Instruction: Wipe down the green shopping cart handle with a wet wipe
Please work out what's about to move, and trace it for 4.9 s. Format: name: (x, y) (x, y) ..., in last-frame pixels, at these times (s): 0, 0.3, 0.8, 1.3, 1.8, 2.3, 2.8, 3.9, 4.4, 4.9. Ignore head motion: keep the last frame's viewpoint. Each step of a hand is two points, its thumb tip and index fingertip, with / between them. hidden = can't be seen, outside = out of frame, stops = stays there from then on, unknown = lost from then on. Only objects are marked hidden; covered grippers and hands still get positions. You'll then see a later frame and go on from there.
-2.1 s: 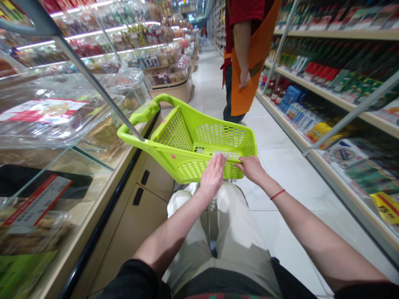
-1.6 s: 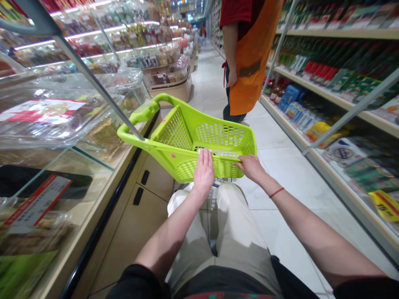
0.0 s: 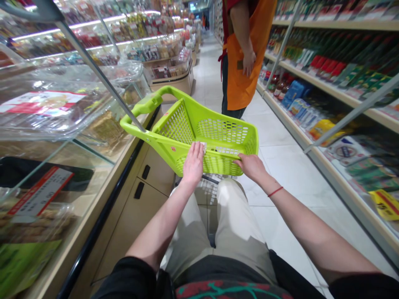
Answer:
white wet wipe: (201, 146) (209, 149) (214, 150) (210, 147) (203, 149) (189, 146) (167, 144) (156, 140) (155, 141) (175, 144)
left hand: (197, 159)/(203, 144) (208, 163)/(213, 149) (212, 162)/(217, 150) (209, 159)/(215, 147) (198, 159)/(204, 147) (190, 161)/(196, 145) (161, 156)/(166, 141) (160, 153)/(162, 139) (152, 153)/(157, 138) (175, 160)/(180, 145)
right hand: (235, 161)/(238, 160) (234, 162)/(237, 161) (232, 163)/(234, 163) (237, 158)/(236, 157) (225, 157)/(225, 155) (215, 159)/(216, 152) (207, 159)/(205, 153) stops

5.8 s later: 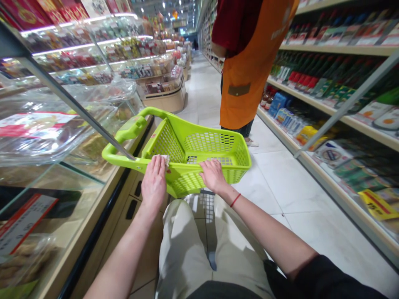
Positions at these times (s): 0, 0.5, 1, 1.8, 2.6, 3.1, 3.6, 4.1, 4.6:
white wet wipe: (164, 159) (169, 160) (147, 157) (163, 158) (198, 162) (191, 160) (187, 160) (204, 161) (180, 159)
left hand: (159, 174)/(164, 157) (170, 176)/(172, 159) (144, 170)/(146, 155) (161, 170)/(164, 156) (201, 175)/(204, 161) (193, 174)/(195, 161) (183, 174)/(188, 159) (207, 176)/(209, 162) (177, 172)/(182, 157)
right hand: (200, 173)/(199, 166) (201, 173)/(200, 166) (202, 173)/(199, 165) (202, 173)/(197, 161) (212, 172)/(209, 164) (212, 171)/(209, 165) (212, 171)/(209, 165) (213, 170)/(209, 164) (218, 170)/(220, 165)

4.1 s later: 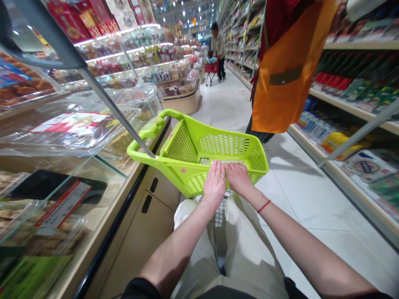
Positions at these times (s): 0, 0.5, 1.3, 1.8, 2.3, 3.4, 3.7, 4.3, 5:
white wet wipe: (218, 163) (194, 159) (201, 161) (228, 164) (204, 160) (242, 165) hidden hidden (213, 162)
left hand: (220, 178)/(223, 165) (191, 172)/(196, 157) (198, 175)/(204, 161) (231, 181)/(235, 166) (202, 176)/(207, 161) (243, 179)/(245, 167) (244, 180)/(246, 168) (246, 178)/(246, 167) (211, 176)/(216, 163)
right hand: (227, 172)/(223, 166) (232, 173)/(234, 168) (232, 173)/(236, 170) (234, 170)/(235, 170) (242, 175)/(244, 169) (246, 171)/(245, 171) (246, 172)/(244, 170) (247, 172)/(245, 167) (241, 174)/(247, 171)

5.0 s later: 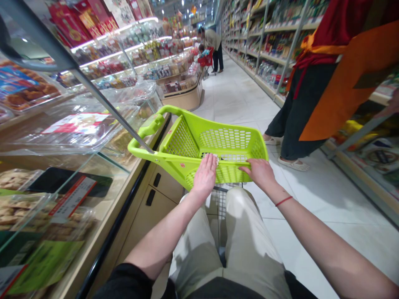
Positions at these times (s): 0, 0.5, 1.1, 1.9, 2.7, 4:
white wet wipe: (212, 156) (239, 159) (202, 156) (181, 154) (163, 151) (183, 154)
left hand: (210, 171)/(215, 158) (241, 174)/(245, 162) (202, 171)/(208, 155) (180, 169)/(183, 154) (161, 164)/(166, 148) (182, 167)/(190, 154)

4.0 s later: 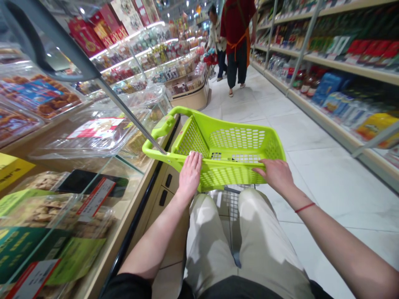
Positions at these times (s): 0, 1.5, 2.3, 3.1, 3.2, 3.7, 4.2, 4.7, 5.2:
white wet wipe: (195, 154) (203, 155) (224, 173) (217, 156) (207, 153) (226, 157) (200, 154) (237, 158) (236, 158)
left hand: (194, 168)/(201, 154) (205, 169)/(209, 153) (224, 178)/(218, 148) (193, 155)/(191, 155) (193, 155)/(192, 154) (192, 154)/(193, 156) (192, 155)/(192, 157) stops
right hand: (255, 167)/(259, 163) (254, 166)/(259, 165) (225, 176)/(220, 157) (215, 166)/(211, 153) (207, 164)/(201, 152) (230, 168)/(223, 155) (203, 166)/(195, 153) (237, 170)/(233, 154) (242, 171)/(233, 156)

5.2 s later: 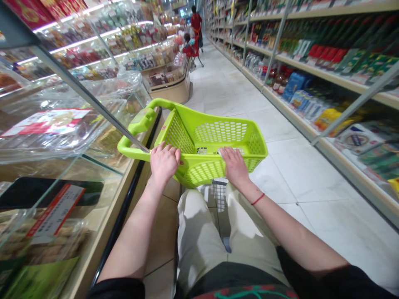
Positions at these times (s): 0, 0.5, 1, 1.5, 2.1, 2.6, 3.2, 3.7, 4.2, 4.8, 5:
white wet wipe: (223, 151) (206, 150) (253, 149) (221, 152) (224, 150) (256, 151) (222, 152) (246, 150) (240, 151) (191, 150) (201, 152)
right hand: (229, 163)/(220, 150) (212, 165)/(203, 149) (253, 164)/(249, 147) (227, 162)/(217, 151) (226, 163)/(219, 150) (258, 163)/(253, 148) (229, 163)/(220, 151) (243, 165)/(241, 147) (244, 163)/(236, 150) (195, 163)/(185, 149) (209, 164)/(198, 153)

